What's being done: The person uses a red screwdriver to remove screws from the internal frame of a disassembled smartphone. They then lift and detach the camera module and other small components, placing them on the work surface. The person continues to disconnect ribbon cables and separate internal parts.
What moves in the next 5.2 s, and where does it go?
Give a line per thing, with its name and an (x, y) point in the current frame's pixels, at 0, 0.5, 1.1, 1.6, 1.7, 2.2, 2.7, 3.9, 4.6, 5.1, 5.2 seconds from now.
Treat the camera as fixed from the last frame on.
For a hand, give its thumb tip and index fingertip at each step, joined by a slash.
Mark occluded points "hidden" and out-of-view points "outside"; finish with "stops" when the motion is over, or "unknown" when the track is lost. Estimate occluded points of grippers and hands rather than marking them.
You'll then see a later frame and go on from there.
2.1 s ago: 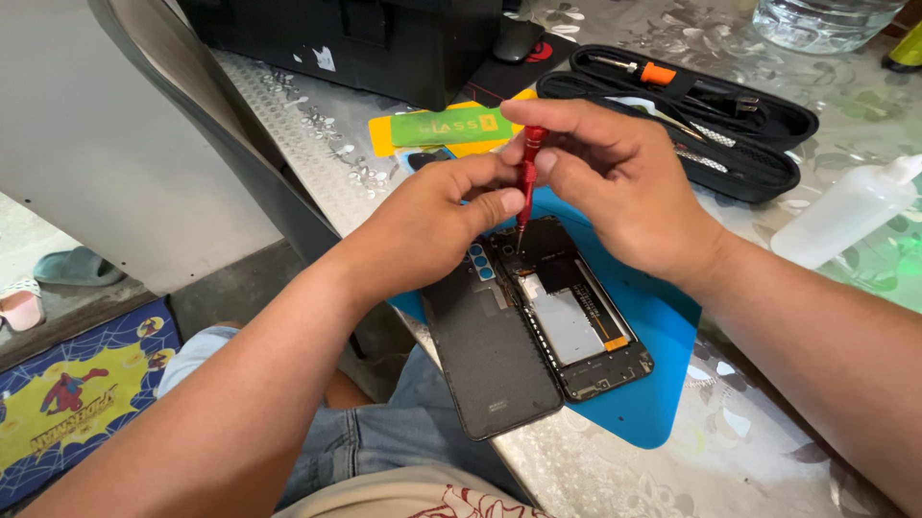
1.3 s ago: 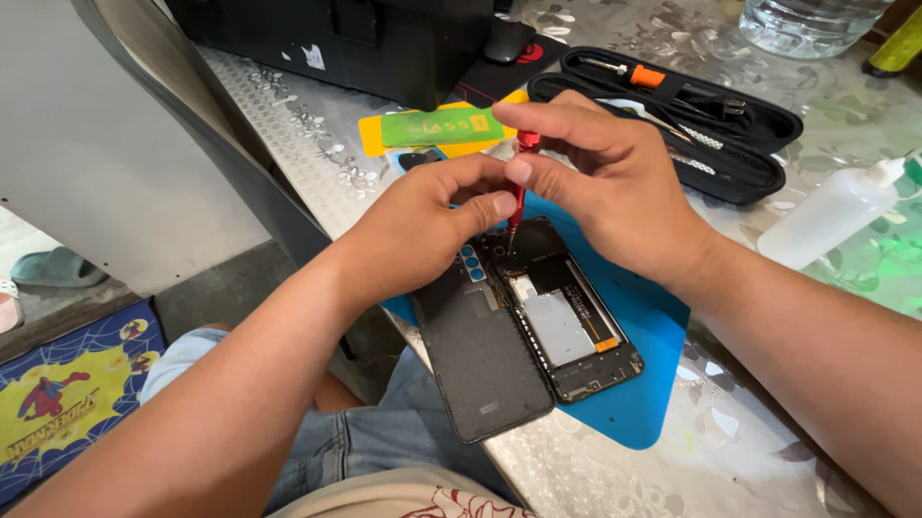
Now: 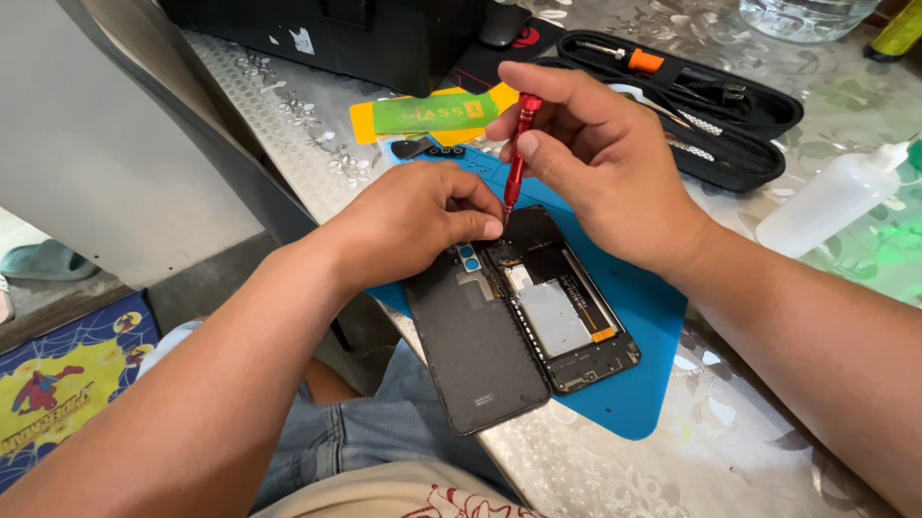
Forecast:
red precision screwdriver: (516, 165) (538, 144) (535, 146) (534, 144) (533, 142) (529, 145) (529, 147) (508, 193) (523, 191) stops
left hand: (495, 229)/(494, 224) (501, 242)/(496, 234) (500, 249)/(495, 241) (499, 240)/(493, 232) (496, 221)/(490, 219) (465, 162)/(453, 143) (462, 156)/(458, 136) (475, 199)/(474, 181) (473, 206)/(472, 191) (460, 221)/(464, 197) (453, 226)/(458, 203)
right hand: (524, 146)/(506, 74) (550, 111)/(538, 45) (542, 122)/(528, 60) (541, 120)/(527, 58) (543, 118)/(532, 56) (535, 125)/(524, 70) (528, 134)/(524, 69) (536, 196)/(525, 186) (555, 167)/(546, 152) (604, 218)/(588, 202) (609, 226)/(596, 216)

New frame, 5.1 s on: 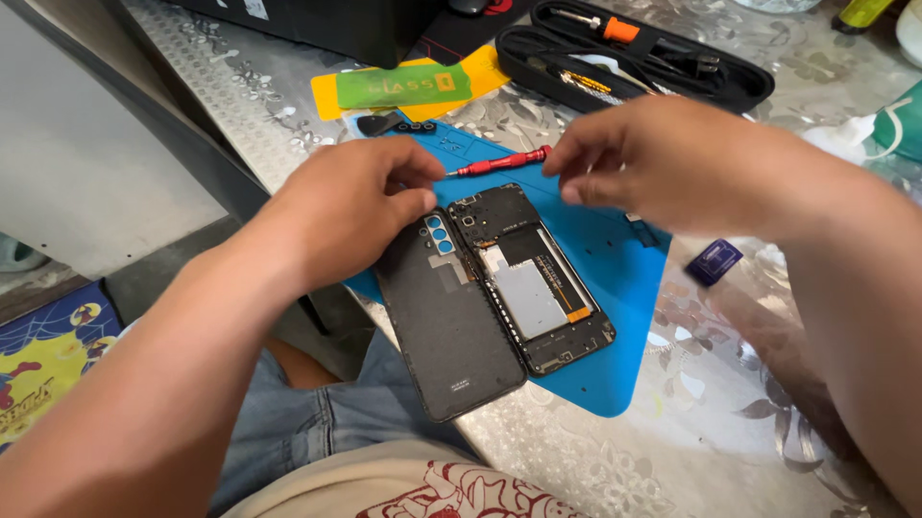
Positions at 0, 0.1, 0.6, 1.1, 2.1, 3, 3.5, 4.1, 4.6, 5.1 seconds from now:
small blue blade box: (713, 260) (713, 260) (713, 260) (713, 260) (713, 260) (707, 263) (699, 193) (624, 197) (591, 178) (561, 161)
left hand: (427, 201)/(431, 176) (420, 206)/(424, 183) (435, 203)/(436, 185) (434, 202)/(435, 187) (437, 205)/(433, 195) (403, 168)/(404, 152) (383, 152)/(381, 127) (383, 144)/(377, 119) (382, 138)/(387, 120) (384, 126)/(375, 122)
right hand: (576, 196)/(560, 180) (581, 205)/(568, 194) (649, 202)/(645, 190) (639, 192)/(628, 178) (673, 171)/(659, 151) (697, 292)/(684, 254) (703, 211)/(693, 191) (612, 228)/(592, 197) (578, 150)/(575, 133) (571, 177)/(554, 149)

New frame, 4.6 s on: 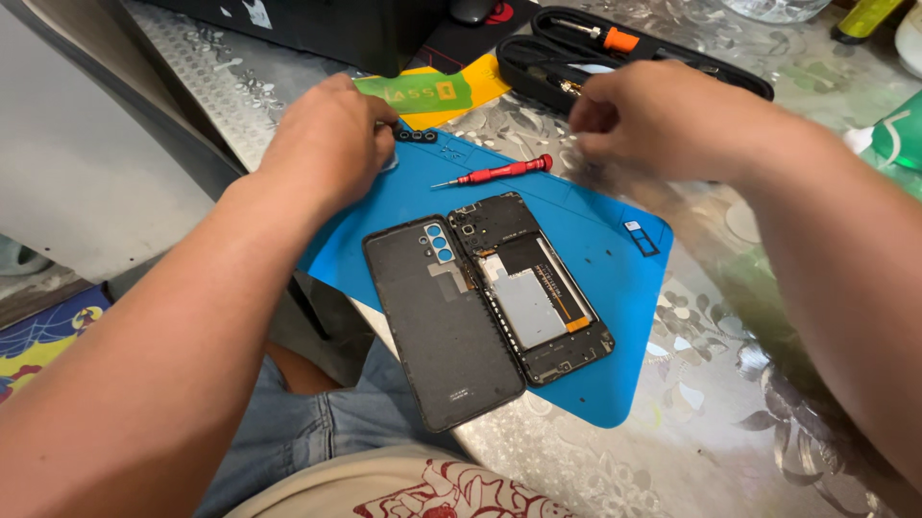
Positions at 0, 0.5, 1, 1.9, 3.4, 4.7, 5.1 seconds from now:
small blue blade box: (598, 177) (567, 159) (572, 137) (637, 76) stops
thin silver razor blade: hidden hidden hidden hidden (414, 142) (445, 130) (502, 158)
left hand: (387, 134)/(392, 117) (390, 122)/(380, 118) (395, 86)/(386, 82) (451, 150)/(466, 141) (406, 149)/(405, 116) (442, 146)/(432, 122) (487, 172)/(478, 146)
right hand: (584, 148)/(581, 131) (577, 175)/(560, 147) (577, 162)/(570, 126) (642, 145)/(640, 135) (550, 150)/(543, 145) (470, 139)/(454, 118) (520, 151)/(513, 142)

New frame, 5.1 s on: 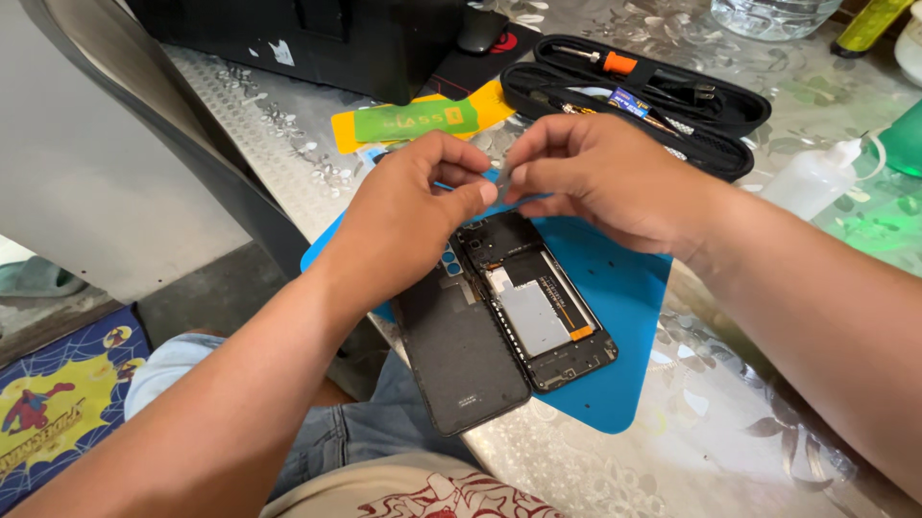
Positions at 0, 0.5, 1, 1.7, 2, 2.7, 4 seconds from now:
thin silver razor blade: (503, 181) (551, 217) (545, 218) (544, 228) (548, 257) stops
left hand: (488, 194)/(480, 171) (505, 254)/(488, 203) (508, 256)/(494, 200) (507, 257)/(494, 209) stops
right hand: (519, 174)/(512, 166) (561, 211)/(548, 196) (547, 208)/(541, 208) (569, 233)/(556, 222) (577, 269)/(571, 256) (572, 274)/(549, 251) (565, 275)/(547, 256)

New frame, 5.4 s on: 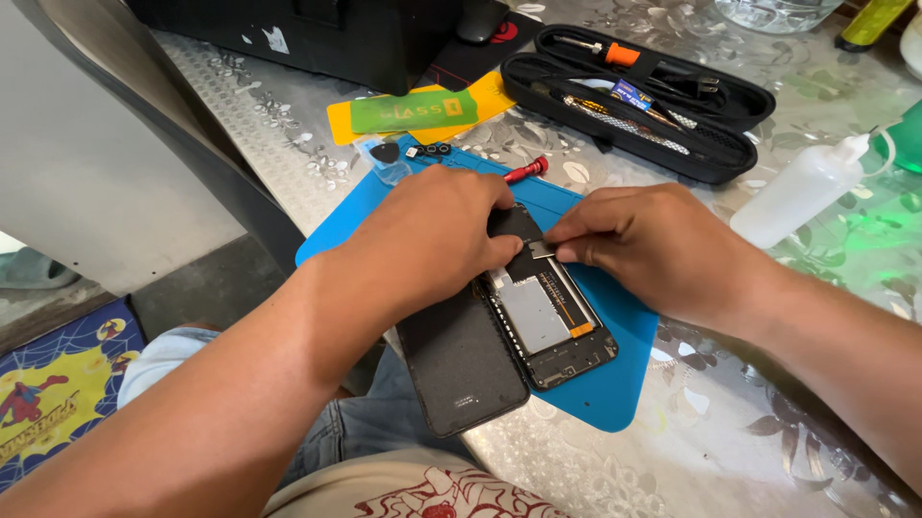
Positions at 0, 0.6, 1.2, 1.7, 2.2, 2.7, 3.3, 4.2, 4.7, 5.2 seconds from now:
thin silver razor blade: (543, 249) (572, 217) (577, 231) (569, 222) (560, 213) (547, 181) (534, 184) (519, 186) stops
left hand: (512, 248)/(501, 206) (465, 230)/(485, 188) (489, 314)/(504, 199) (491, 319)/(499, 181) (496, 316)/(506, 172) (496, 311)/(518, 160) (501, 307)/(511, 161) (502, 308)/(508, 162) (502, 305)/(506, 158) (503, 301)/(494, 171)
right hand: (572, 254)/(552, 238) (599, 225)/(571, 229) (561, 266)/(552, 221) (582, 246)/(566, 220) (580, 220)/(552, 206) (557, 199)/(542, 170) (542, 196)/(524, 165) (536, 196)/(521, 171) stops

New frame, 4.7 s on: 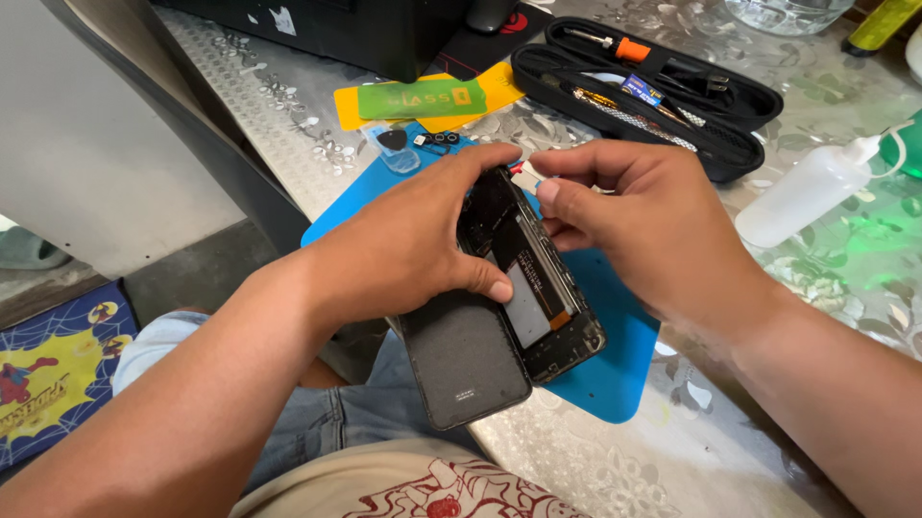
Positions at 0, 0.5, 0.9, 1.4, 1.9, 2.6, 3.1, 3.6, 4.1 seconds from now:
thin silver razor blade: (529, 178) (524, 178) (528, 182) (538, 186) (530, 190) (555, 211) hidden hidden hidden
left hand: (508, 298)/(516, 148) (509, 293)/(504, 161) (505, 300)/(490, 165) (505, 298)/(493, 164) (505, 298)/(494, 167) (507, 295)/(508, 163) (525, 262)/(527, 149) (499, 207)/(530, 177) (471, 226)/(520, 175)
right hand: (547, 184)/(528, 165) (548, 185)/(527, 168) (552, 188)/(527, 166) (552, 204)/(533, 178) (558, 197)/(535, 177) (559, 223)/(556, 209) (559, 222)/(536, 195) (559, 235)/(540, 214) (543, 243)/(540, 220)

